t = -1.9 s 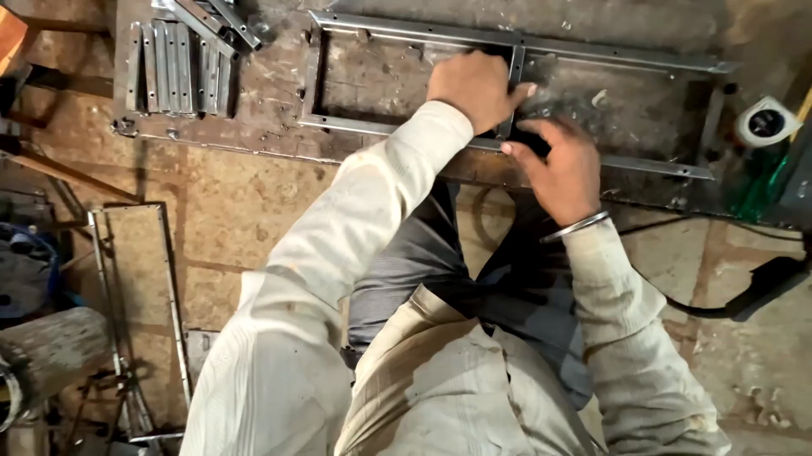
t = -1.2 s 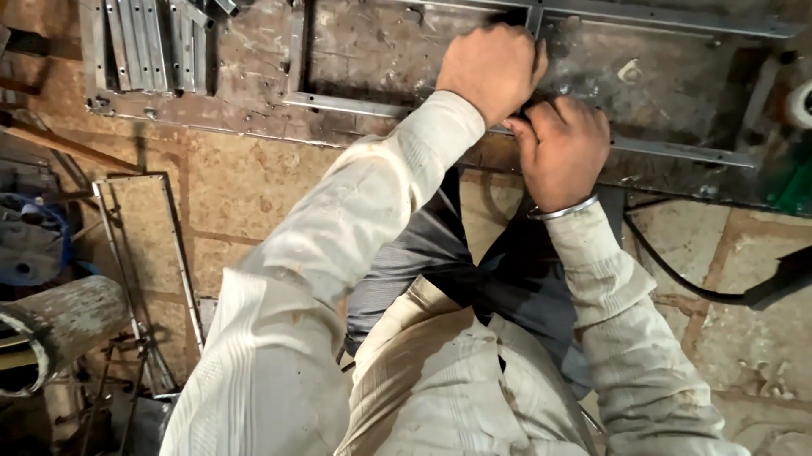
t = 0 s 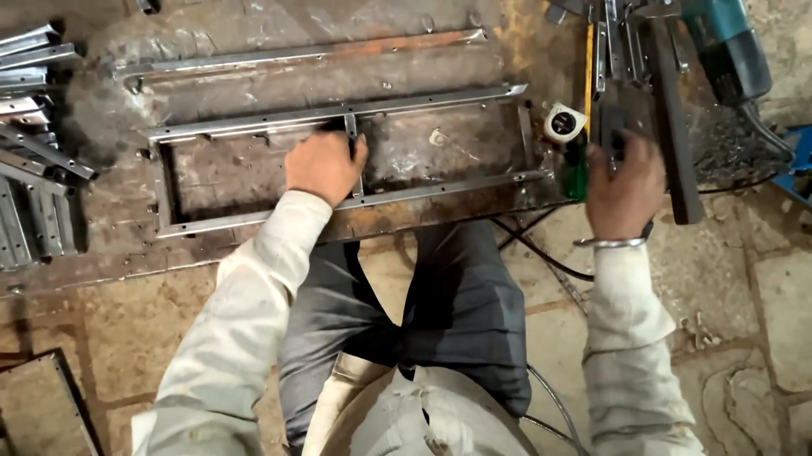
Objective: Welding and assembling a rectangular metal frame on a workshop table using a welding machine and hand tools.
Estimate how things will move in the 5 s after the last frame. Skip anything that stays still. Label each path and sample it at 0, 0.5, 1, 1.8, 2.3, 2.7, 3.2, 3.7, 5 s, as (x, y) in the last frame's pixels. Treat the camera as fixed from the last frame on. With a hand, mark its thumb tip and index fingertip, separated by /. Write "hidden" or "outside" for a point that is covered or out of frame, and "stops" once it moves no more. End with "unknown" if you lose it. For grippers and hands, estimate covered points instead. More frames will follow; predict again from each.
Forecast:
hammer with long dark metal handle: (671, 111) hidden hidden (457, 225) (462, 245) (462, 224) (469, 219) (444, 224) (447, 217)
left hand: (364, 140)/(342, 157) (376, 145)/(356, 156) (367, 139)/(352, 152) (360, 143)/(346, 154) (359, 142)/(347, 155) (352, 153)/(335, 167) (349, 217)/(322, 211) (350, 215)/(321, 212) (346, 174)/(331, 188)

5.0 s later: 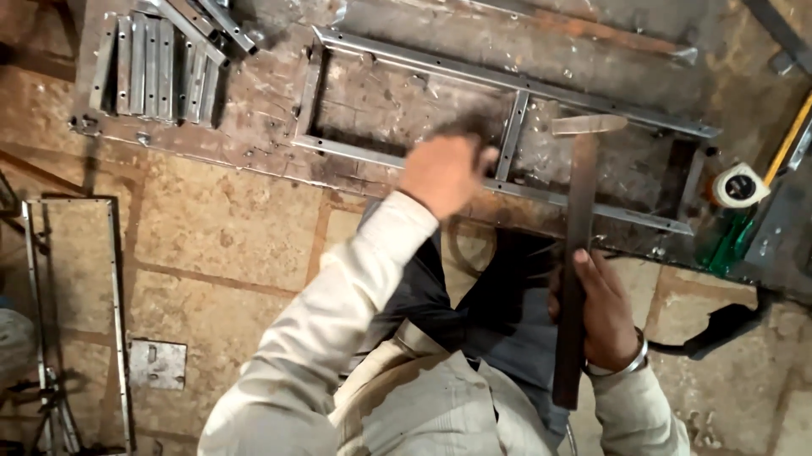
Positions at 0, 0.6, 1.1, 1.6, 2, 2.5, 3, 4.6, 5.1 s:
hammer with long dark metal handle: (577, 247) (545, 262) (562, 267) (559, 216) (563, 191) (598, 210) hidden hidden hidden
left hand: (497, 152)/(467, 157) (534, 105)/(509, 93) (531, 101)/(507, 85) (526, 162)/(481, 148) (512, 166)/(479, 164) (512, 168)/(478, 151) (505, 224)/(509, 166) (341, 164)/(321, 118) (327, 166)/(310, 138)
right hand: (581, 250)/(566, 263) (548, 259)/(524, 268) (568, 261)/(545, 261) (547, 242)/(563, 247) (551, 225)/(574, 219) (581, 242)/(600, 242) (808, 306)/(806, 291) unknown

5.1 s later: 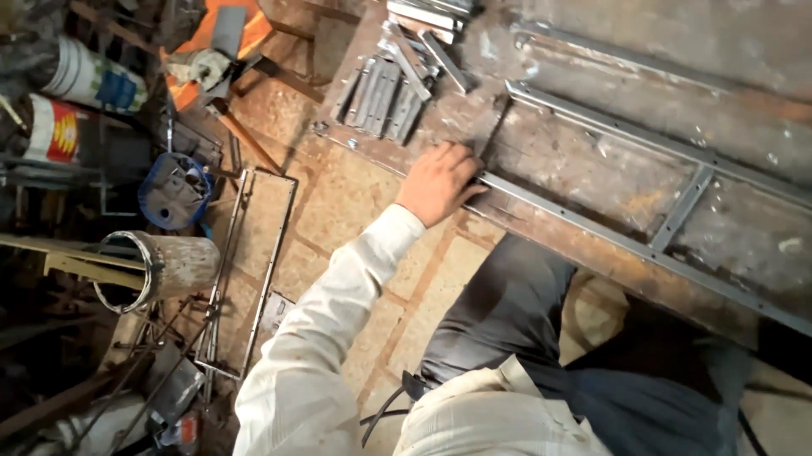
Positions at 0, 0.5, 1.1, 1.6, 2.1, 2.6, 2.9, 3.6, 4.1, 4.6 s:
left hand: (483, 192)/(479, 164) (460, 57)/(440, 68) outside (478, 28)/(449, 21) (790, 373)/(787, 343) (797, 376)/(799, 376) (787, 385)/(765, 361) (760, 370)/(781, 346) (766, 371)/(789, 345) (799, 384)/outside

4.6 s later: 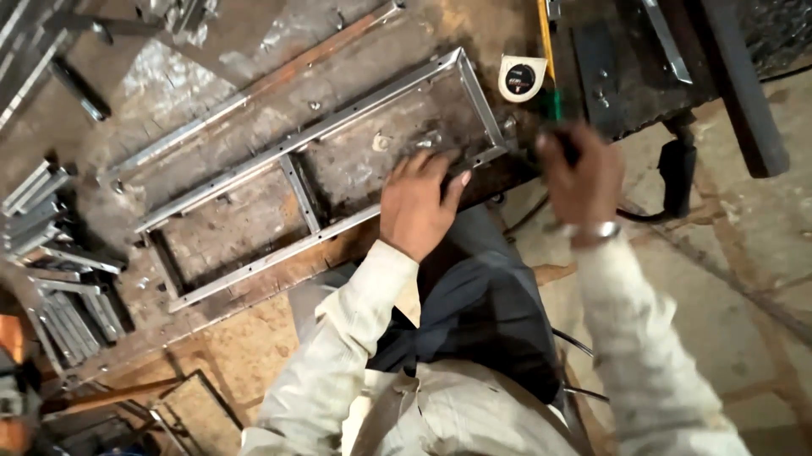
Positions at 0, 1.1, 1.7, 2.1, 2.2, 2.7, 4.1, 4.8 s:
short steel tube with mitered ends: (481, 100) (494, 81) (490, 90) (487, 93) (488, 83) (488, 83) (511, 90) (501, 94)
left hand: (467, 174)/(454, 149) (499, 120)/(478, 124) (478, 165)/(476, 145) (477, 164)/(473, 144) (477, 158)/(472, 132) (510, 174)/(513, 122) (496, 102)/(507, 74) (509, 90)/(491, 110)
right hand: (537, 138)/(545, 131) (513, 134)/(527, 137) (516, 136)/(520, 138) (521, 137)/(521, 144) (534, 132)/(527, 142) (561, 204)/(570, 187) (534, 129)/(538, 126) (528, 138)/(528, 147)

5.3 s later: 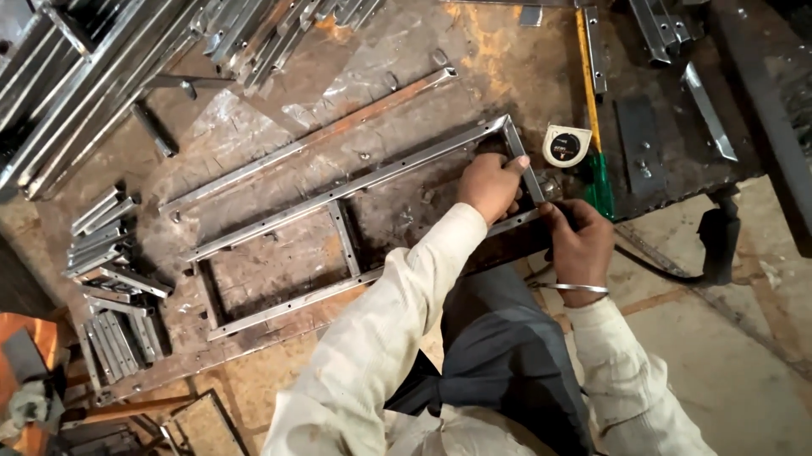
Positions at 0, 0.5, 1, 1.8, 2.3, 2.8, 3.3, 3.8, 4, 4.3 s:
black MIG welding torch: (718, 238) (718, 238) (718, 238) (718, 238) (718, 238) (693, 260) (720, 263) (615, 148) stops
left hand: (526, 157)/(520, 180) (525, 151)/(507, 164) (518, 156)/(501, 167) (511, 153)/(496, 160) (516, 152)/(501, 167) (519, 152)/(501, 159) (522, 149)/(508, 164) stops
right hand: (547, 204)/(548, 210) (547, 177)/(554, 167) (532, 143)/(497, 115) (522, 133)/(497, 111) (688, 251)/(703, 243) (671, 290)/(673, 283) (725, 296)/(689, 276) (625, 160)/(641, 194) (620, 163)/(647, 198) (618, 163)/(642, 195)

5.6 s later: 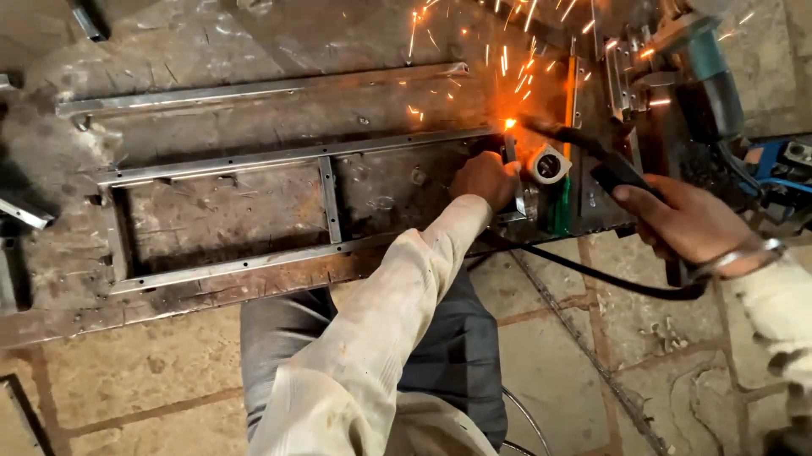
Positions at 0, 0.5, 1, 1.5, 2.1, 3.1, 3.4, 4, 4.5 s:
short steel tube with mitered ends: (515, 171) (533, 167) (550, 163) (530, 165) (533, 170) (526, 172) (526, 172) (541, 173) (541, 173)
black MIG welding torch: (619, 175) (632, 224) (644, 274) (657, 324) (642, 302) (633, 296) (630, 297) (668, 336) (670, 352)
left hand: (519, 166)/(502, 172) (502, 160)/(503, 172) (552, 156)/(532, 159) (531, 168)/(512, 174) (535, 174)/(520, 171) (521, 171)/(511, 171) (533, 176)/(514, 171) (522, 263)/(539, 210) (518, 259)/(536, 208)

